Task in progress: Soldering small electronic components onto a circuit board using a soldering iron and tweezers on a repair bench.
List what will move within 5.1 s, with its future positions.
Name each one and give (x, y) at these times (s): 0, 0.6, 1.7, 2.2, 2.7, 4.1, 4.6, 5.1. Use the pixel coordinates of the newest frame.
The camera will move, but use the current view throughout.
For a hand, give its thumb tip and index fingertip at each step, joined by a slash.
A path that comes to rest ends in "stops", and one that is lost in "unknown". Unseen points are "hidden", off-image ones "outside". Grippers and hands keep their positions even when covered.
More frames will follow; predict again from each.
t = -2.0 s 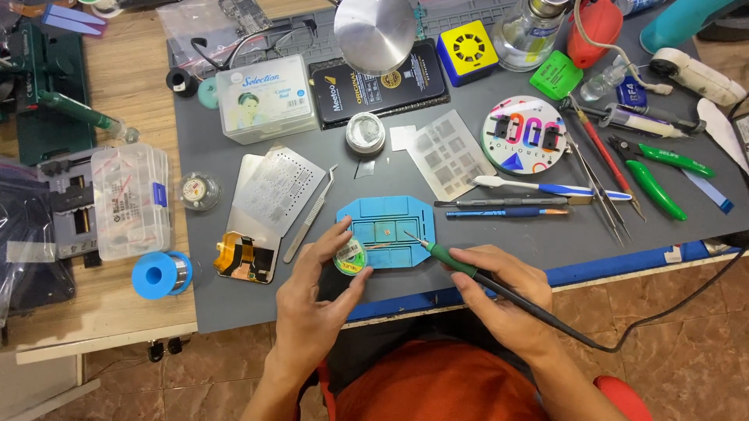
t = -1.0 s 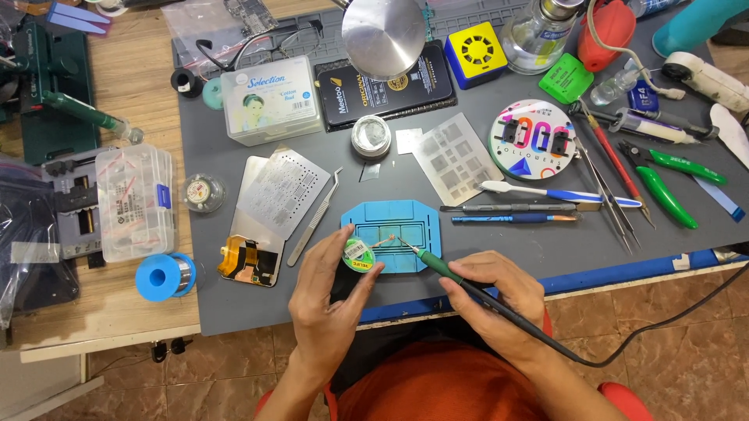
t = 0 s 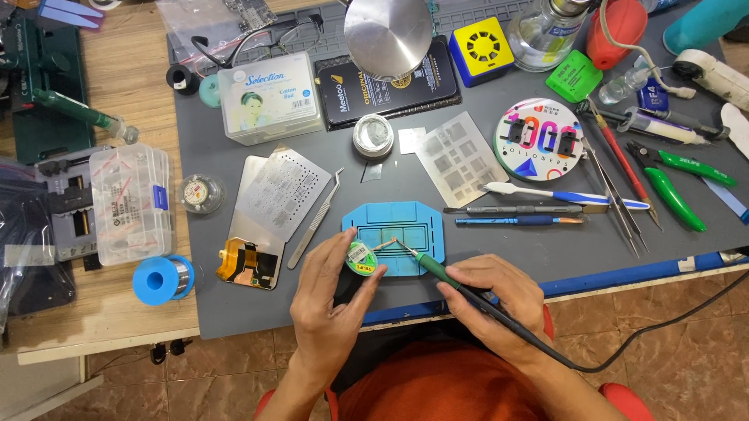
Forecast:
green desoldering wick spool: (362, 258) (360, 258) (362, 260) (363, 259) (362, 259) (351, 259) (344, 258) (362, 269)
left hand: (382, 271)/(353, 234) (380, 272)/(351, 234) (383, 273)/(353, 235) (383, 272)/(353, 234) (383, 271)/(352, 234) (373, 271)/(341, 237) (367, 271)/(332, 236) (384, 282)/(345, 245)
right hand: (440, 285)/(449, 273) (440, 285)/(449, 273) (455, 283)/(464, 272) (446, 285)/(455, 272) (441, 285)/(450, 273) (451, 287)/(460, 275) (459, 284)/(468, 271) (444, 281)/(442, 258)

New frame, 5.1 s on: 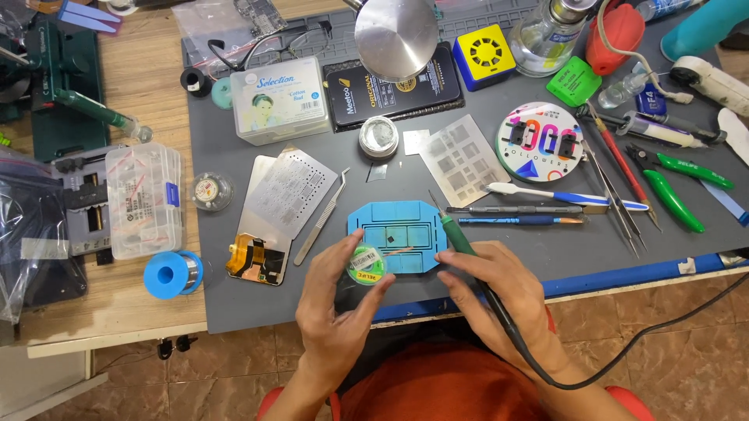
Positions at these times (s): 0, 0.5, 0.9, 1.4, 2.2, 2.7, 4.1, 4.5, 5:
green-handled soldering iron: (480, 276) (488, 264) (487, 265) (489, 265) (491, 267) (492, 266) (492, 260) (506, 255) (489, 274)
green desoldering wick spool: (366, 264) (346, 248) (345, 239) hidden hidden hidden (348, 245) (404, 285) (408, 283)
left hand: (388, 278)/(351, 240) (372, 249)/(351, 230) (388, 238)/(383, 242) (387, 239)/(384, 240) (388, 239)/(386, 234) (396, 235)/(397, 233) (349, 259)/(347, 242) (395, 293)/(404, 279) (398, 286)/(406, 274)
right hand: (447, 276)/(445, 253) (456, 262)/(458, 243) (457, 260)/(457, 243) (459, 260)/(458, 243) (460, 261)/(459, 242) (461, 261)/(459, 242) (478, 264)/(474, 238) (487, 256)/(478, 235) (463, 269)/(456, 249)

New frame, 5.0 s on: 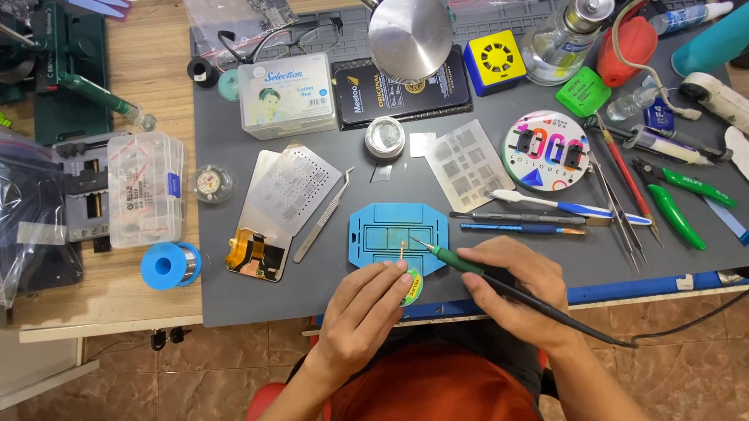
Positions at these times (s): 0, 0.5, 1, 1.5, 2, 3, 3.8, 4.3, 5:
green-handled soldering iron: (491, 282) (484, 289) (479, 290) (478, 293) stops
right hand: (465, 276)/(460, 255) (457, 285)/(451, 269) (452, 285)/(446, 270) (452, 286)/(444, 271) (452, 289)/(444, 273) (453, 292)/(446, 277) (457, 286)/(452, 271) (452, 288)/(445, 271) (455, 290)/(449, 277)

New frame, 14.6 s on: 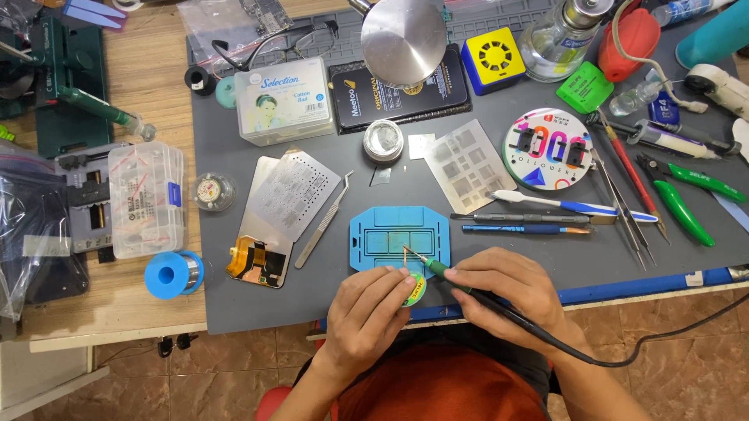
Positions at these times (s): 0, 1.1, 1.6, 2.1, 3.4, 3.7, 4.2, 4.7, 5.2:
green-handled soldering iron: (480, 297) (482, 296) (485, 301) (485, 296) (486, 303) (521, 312) outside outside outside
green desoldering wick spool: (414, 288) (415, 287) (414, 292) (414, 287) (415, 295) (408, 319) (482, 299) (482, 272) (412, 242)
left hand: (407, 292)/(412, 280) (407, 292)/(413, 279) (408, 295)/(413, 285) (407, 292)/(412, 278) (409, 298)/(414, 287) (412, 324)/(412, 311) (478, 313)/(486, 297) (472, 293)/(491, 271) (413, 260)/(410, 247)
right hand: (451, 291)/(446, 276) (453, 288)/(447, 274) (455, 294)/(449, 281) (456, 290)/(452, 274) (458, 295)/(451, 283) (493, 307)/(493, 294) outside outside outside

